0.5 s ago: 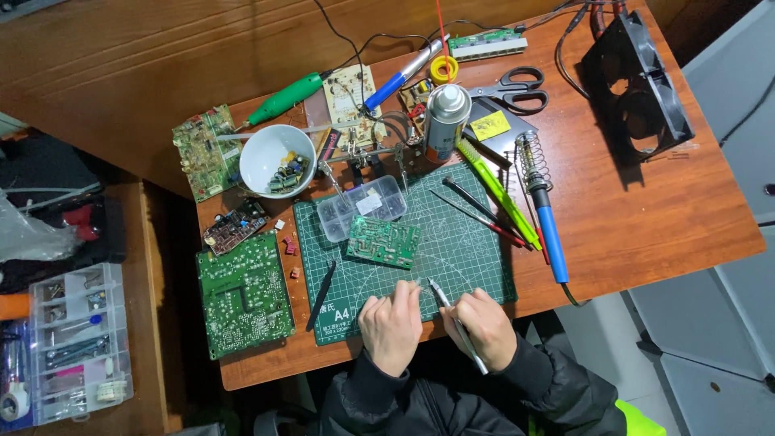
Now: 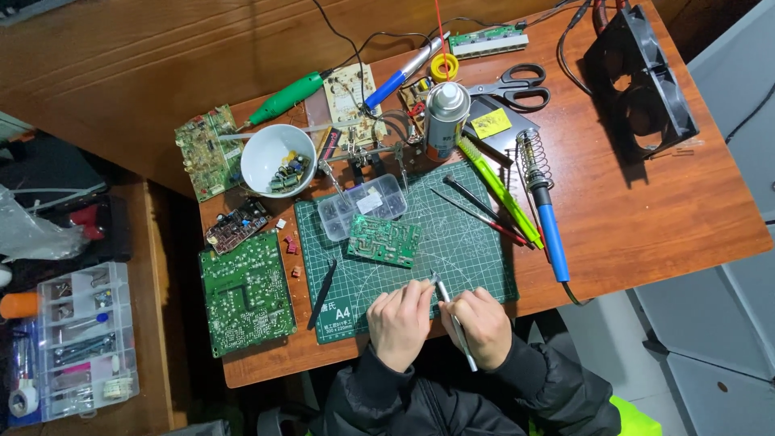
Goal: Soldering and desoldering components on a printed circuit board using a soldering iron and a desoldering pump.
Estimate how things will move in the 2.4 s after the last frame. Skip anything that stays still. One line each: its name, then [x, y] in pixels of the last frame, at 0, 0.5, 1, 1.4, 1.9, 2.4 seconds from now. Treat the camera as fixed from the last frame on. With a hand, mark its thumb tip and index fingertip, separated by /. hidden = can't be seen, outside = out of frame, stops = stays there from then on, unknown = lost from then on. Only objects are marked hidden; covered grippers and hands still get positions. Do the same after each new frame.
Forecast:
silver craft knife: [455, 323] [470, 327] [474, 318] stops
right hand: [443, 302]/[452, 314] [455, 310]/[467, 322] [453, 301]/[474, 315] [453, 300]/[473, 318] stops

